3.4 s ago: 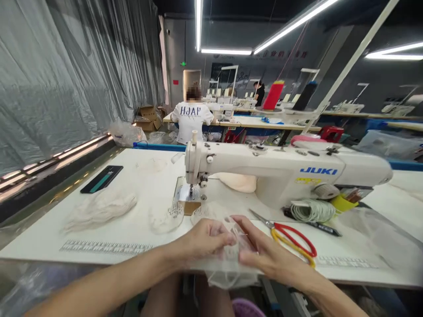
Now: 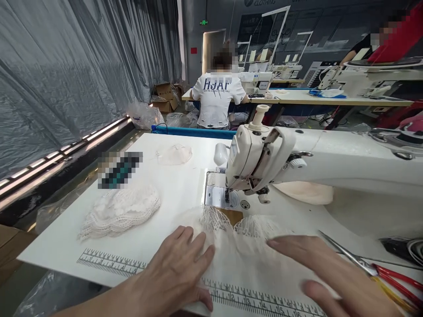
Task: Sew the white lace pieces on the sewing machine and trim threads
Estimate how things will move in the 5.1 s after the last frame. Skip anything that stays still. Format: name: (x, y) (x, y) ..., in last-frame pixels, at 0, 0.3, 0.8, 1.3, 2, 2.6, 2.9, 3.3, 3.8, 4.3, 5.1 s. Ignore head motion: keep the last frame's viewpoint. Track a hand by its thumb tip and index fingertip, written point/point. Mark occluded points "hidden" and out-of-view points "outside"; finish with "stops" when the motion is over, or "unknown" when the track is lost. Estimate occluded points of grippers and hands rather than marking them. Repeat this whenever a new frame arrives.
white lace piece: (208, 225) (215, 231) (218, 240) (219, 238) (221, 237) (220, 237) (220, 236) (221, 236) (221, 235) stops
sheer white mesh piece: (228, 254) (217, 247) (210, 251) (210, 246) (214, 247) (212, 248) (211, 248) (212, 247) (213, 244) (213, 245) (215, 242)
small pile of white lace pieces: (266, 232) (277, 228) (295, 222) stops
left hand: (212, 309)/(212, 248) outside/(221, 249) (231, 221)/(229, 223) (230, 215)/(228, 220) (230, 211)/(224, 211) (231, 212)/(223, 212) (231, 213)/(222, 211) (232, 212)/(222, 212) (232, 213)/(223, 212) (233, 215)/(222, 210) (222, 205)/(222, 209)
right hand: (293, 285)/(276, 255) (282, 256)/(278, 234) (254, 248)/(241, 248) (249, 238)/(237, 237) (255, 234)/(243, 234) (255, 236)/(239, 234) (253, 242)/(240, 244) (253, 244)/(245, 248) (254, 242)/(239, 233) (250, 229)/(239, 227) (248, 231)/(235, 231)

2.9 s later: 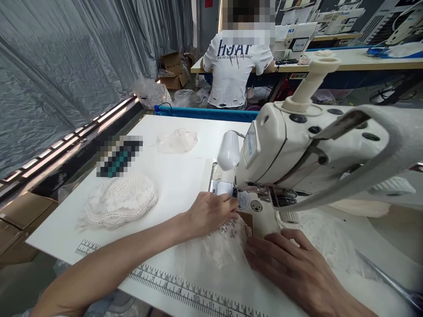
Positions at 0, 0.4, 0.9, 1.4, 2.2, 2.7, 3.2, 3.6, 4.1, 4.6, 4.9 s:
white lace piece: (223, 240) (224, 240) (224, 239) (224, 239) (225, 238) (220, 208) (221, 197) (221, 190) stops
sheer white mesh piece: (211, 254) (213, 253) (213, 251) (213, 251) (216, 249) (207, 203) (208, 193) (206, 187) stops
left hand: (238, 214)/(228, 210) (240, 215)/(228, 211) (240, 215)/(228, 212) (240, 217)/(228, 210) (227, 207)/(228, 210) (223, 196)/(227, 199) (224, 198)/(229, 203) (224, 209)/(229, 215) (223, 212)/(222, 221) (222, 212)/(219, 221) (223, 214)/(223, 219)
right hand: (263, 258)/(246, 255) (264, 260)/(252, 261) (265, 262)/(247, 244) (261, 245)/(246, 236) (258, 244)/(242, 238) (241, 242)/(235, 218) (241, 244)/(237, 219) (244, 244)/(236, 219) (244, 241)/(237, 221) stops

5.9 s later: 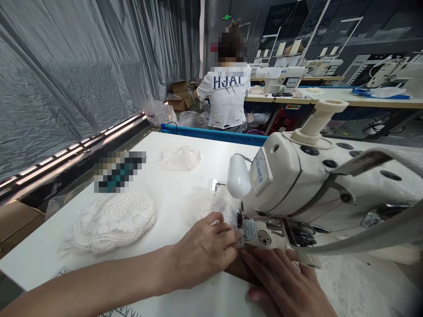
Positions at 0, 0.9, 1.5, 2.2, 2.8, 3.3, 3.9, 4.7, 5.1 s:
left hand: (232, 245)/(228, 255) (214, 236)/(210, 251) (224, 243)/(217, 252) (223, 246)/(236, 248) (230, 245)/(227, 249) (215, 238)/(207, 250) (232, 271)/(234, 250) (235, 273)/(240, 248) (236, 273)/(241, 248)

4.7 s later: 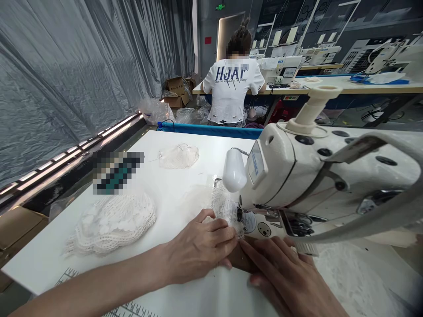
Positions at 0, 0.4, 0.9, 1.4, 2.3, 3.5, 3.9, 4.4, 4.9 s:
white lace piece: (225, 210) (226, 209) (226, 208) (223, 201) (225, 256) (229, 229) (228, 221) (227, 215) (227, 206)
sheer white mesh piece: (208, 205) (209, 204) (209, 203) (207, 198) (213, 260) (213, 227) (212, 221) (210, 215) (210, 207)
left hand: (236, 265)/(240, 241) (237, 265)/(241, 241) (237, 260)/(241, 240) (235, 240)/(238, 223) (245, 311)/(237, 284) (227, 236)/(232, 248) (240, 256)/(232, 251) (243, 264)/(246, 244) (247, 251)/(245, 233)
right hand: (250, 273)/(241, 242) (254, 270)/(242, 245) (251, 266)/(242, 240) (251, 260)/(245, 234) (261, 275)/(255, 262) (254, 290)/(241, 255) (252, 289)/(244, 258) (253, 290)/(244, 247) (251, 265)/(245, 230)

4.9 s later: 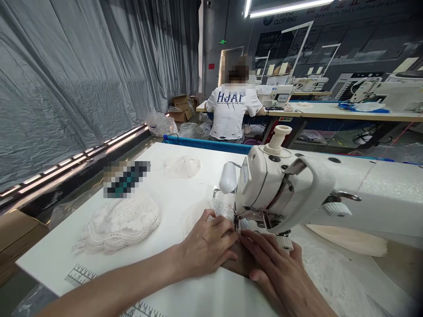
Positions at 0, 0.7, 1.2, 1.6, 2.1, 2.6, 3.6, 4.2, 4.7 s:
white lace piece: (224, 213) (223, 213) (219, 214) (234, 295) (233, 286) (226, 267) (233, 228) (230, 222) (229, 224)
sheer white mesh piece: (209, 213) (207, 212) (204, 214) (224, 304) (225, 298) (218, 277) (224, 227) (221, 222) (220, 222)
left hand: (240, 253)/(239, 238) (237, 251)/(233, 239) (237, 264)/(233, 246) (233, 296)/(236, 266) (240, 260)/(223, 266) (226, 235)/(230, 234) (231, 248)/(234, 250) (230, 233)/(235, 239) (227, 241)/(231, 252)
right hand: (244, 268)/(240, 235) (244, 279)/(240, 244) (250, 266)/(243, 244) (251, 269)/(247, 266) (258, 265)/(253, 265) (245, 284)/(236, 260) (247, 290)/(243, 259) (250, 247)/(243, 247) (254, 259)/(240, 257)

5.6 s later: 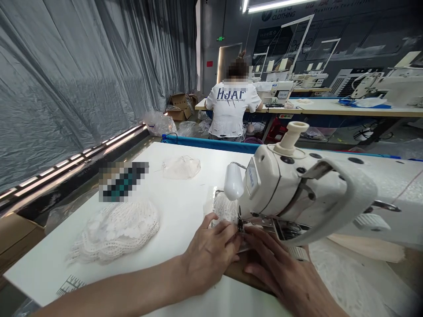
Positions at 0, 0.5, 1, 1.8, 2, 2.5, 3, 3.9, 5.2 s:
white lace piece: (229, 215) (234, 221) (232, 220) (231, 213) (226, 208) (208, 253) outside hidden (214, 260)
sheer white mesh piece: (221, 213) (225, 218) (224, 218) (223, 210) (219, 206) (200, 246) outside hidden (210, 266)
left hand: (240, 252)/(243, 238) (235, 247)/(235, 250) (235, 247)/(235, 249) (239, 253)/(239, 232) (237, 245)/(229, 218) outside/(206, 269) unknown
right hand: (249, 259)/(243, 233) (271, 259)/(267, 259) (260, 274)/(250, 249) (255, 268)/(250, 242) (255, 264)/(250, 241) outside/(225, 276) unknown

